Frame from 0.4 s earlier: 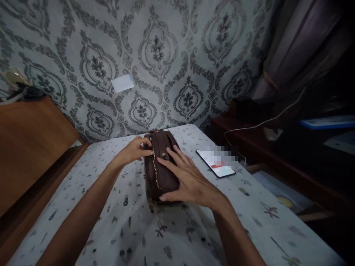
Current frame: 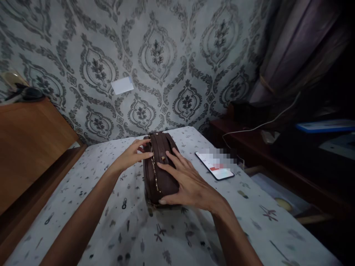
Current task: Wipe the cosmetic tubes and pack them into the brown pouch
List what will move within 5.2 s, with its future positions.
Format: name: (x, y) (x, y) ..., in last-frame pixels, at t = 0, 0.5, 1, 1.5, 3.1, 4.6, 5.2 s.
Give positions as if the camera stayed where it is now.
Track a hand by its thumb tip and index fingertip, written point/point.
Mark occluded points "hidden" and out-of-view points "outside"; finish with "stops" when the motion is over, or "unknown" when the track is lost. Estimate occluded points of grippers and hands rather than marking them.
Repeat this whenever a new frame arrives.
left hand: (153, 153)/(152, 141) (151, 154)/(152, 151) (146, 157)/(154, 156) (145, 157)/(154, 154) (163, 131)/(162, 134) (150, 133)/(148, 137) (151, 133)/(151, 135)
right hand: (159, 203)/(157, 165) (166, 180)/(158, 160) (165, 179)/(157, 161) (166, 180)/(157, 165) (165, 186)/(158, 168) (165, 183)/(158, 167) (164, 177)/(157, 164)

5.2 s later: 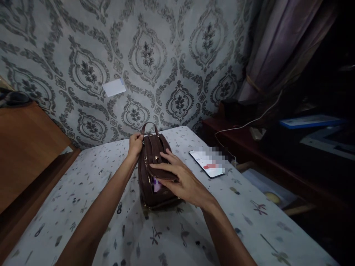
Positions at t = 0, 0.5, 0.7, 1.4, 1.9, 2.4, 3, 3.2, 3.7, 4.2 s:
left hand: (144, 135)/(144, 137) (145, 139)/(145, 138) (145, 140)/(145, 139) (145, 143)/(144, 140) (145, 141)/(144, 140) (144, 145)/(144, 142) (145, 144)/(145, 143) (147, 142)/(145, 142) (161, 134)/(155, 132) (161, 132)/(152, 133)

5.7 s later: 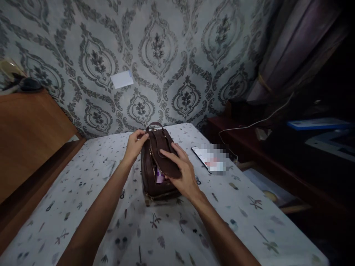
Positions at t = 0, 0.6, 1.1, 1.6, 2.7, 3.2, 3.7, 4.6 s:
right hand: (160, 170)/(160, 150) (162, 169)/(160, 154) (163, 169)/(159, 158) (163, 167)/(160, 155) (171, 157)/(166, 149) (172, 147)/(165, 140) (171, 150)/(165, 141) (170, 153)/(164, 145)

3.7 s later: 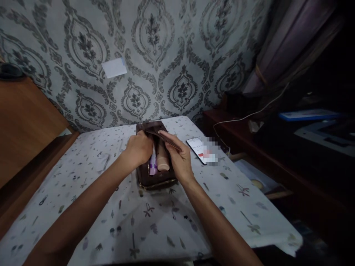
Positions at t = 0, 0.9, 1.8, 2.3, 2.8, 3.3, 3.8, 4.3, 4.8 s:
left hand: (152, 142)/(154, 142) (148, 142)/(148, 141) (143, 150)/(145, 140) (143, 149)/(148, 141) (146, 151)/(147, 150) (140, 154)/(142, 146) (141, 132)/(146, 129) (143, 129)/(143, 131) (146, 131)/(145, 132)
right hand: (164, 141)/(158, 132) (163, 145)/(157, 137) (164, 145)/(157, 137) (161, 148)/(154, 142) (162, 150)/(153, 146) (157, 162)/(151, 153) stops

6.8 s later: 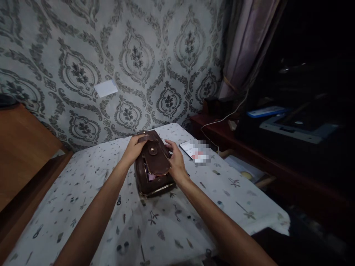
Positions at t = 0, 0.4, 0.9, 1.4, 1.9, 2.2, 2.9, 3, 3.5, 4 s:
brown leather pouch: (153, 163) (148, 162) (144, 163) (146, 164) stops
left hand: (149, 138)/(153, 140) (159, 170)/(156, 145) (150, 172)/(154, 151) (148, 168)/(156, 153) (149, 171)/(157, 157) (148, 170)/(156, 155) (149, 171)/(158, 159) (149, 172)/(158, 161) (149, 161)/(154, 154) (145, 154)/(150, 156)
right hand: (158, 152)/(163, 141) (160, 151)/(159, 143) (161, 153)/(162, 142) (159, 162)/(159, 144) (161, 167)/(161, 147) (164, 167)/(162, 148) (166, 162)/(162, 151) (164, 164)/(161, 151) (167, 160)/(162, 149) (156, 163)/(158, 149)

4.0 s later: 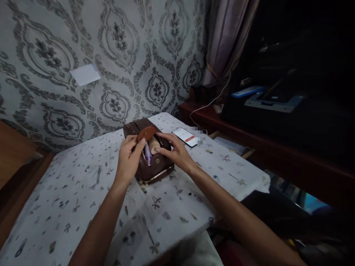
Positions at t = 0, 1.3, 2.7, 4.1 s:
left hand: (144, 139)/(149, 142) (144, 134)/(149, 135) (150, 157)/(137, 138) (134, 126)/(132, 126)
right hand: (155, 148)/(155, 135) (145, 146)/(151, 138) (158, 148)/(153, 135) (156, 151)/(153, 138)

